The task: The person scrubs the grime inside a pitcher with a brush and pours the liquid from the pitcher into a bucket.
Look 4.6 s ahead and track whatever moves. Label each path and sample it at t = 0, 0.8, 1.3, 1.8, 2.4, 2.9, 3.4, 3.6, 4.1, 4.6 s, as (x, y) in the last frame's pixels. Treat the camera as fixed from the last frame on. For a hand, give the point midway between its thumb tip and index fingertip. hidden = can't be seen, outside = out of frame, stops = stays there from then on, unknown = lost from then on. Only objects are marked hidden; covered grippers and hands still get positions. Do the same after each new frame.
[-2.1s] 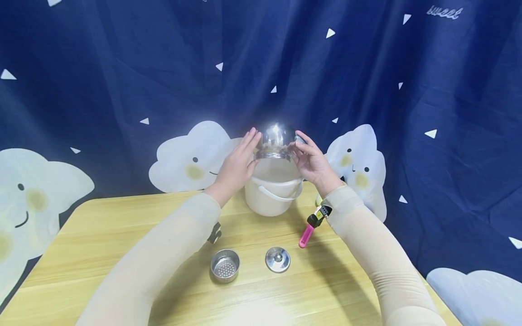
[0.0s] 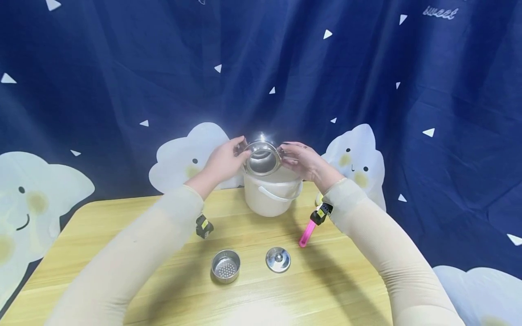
stainless steel teapot: (261, 155) (248, 159) (232, 170) (215, 186) (200, 199) (190, 210) (179, 220) (176, 224) (172, 234) (168, 240)
left hand: (245, 143) (231, 146) (212, 159) (194, 174) (179, 188) (169, 200) (158, 211) (155, 216) (148, 225) (144, 230)
right hand: (281, 146) (269, 149) (251, 163) (233, 175) (217, 190) (207, 200) (195, 210) (191, 214) (186, 222) (182, 227)

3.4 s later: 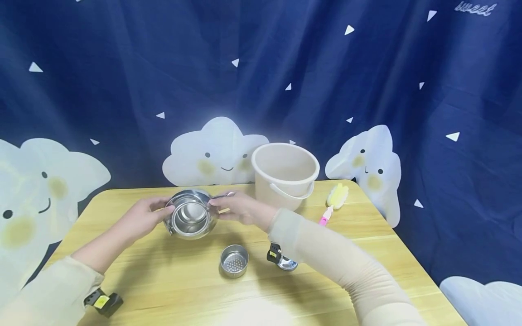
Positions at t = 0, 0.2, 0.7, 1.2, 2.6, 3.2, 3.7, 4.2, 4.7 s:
stainless steel teapot: (191, 214) (188, 218) (183, 226) (179, 232) stops
left hand: (171, 204) (168, 208) (161, 216) (157, 221) stops
right hand: (206, 205) (203, 208) (197, 215) (194, 220) (193, 220) (193, 220) (193, 222) stops

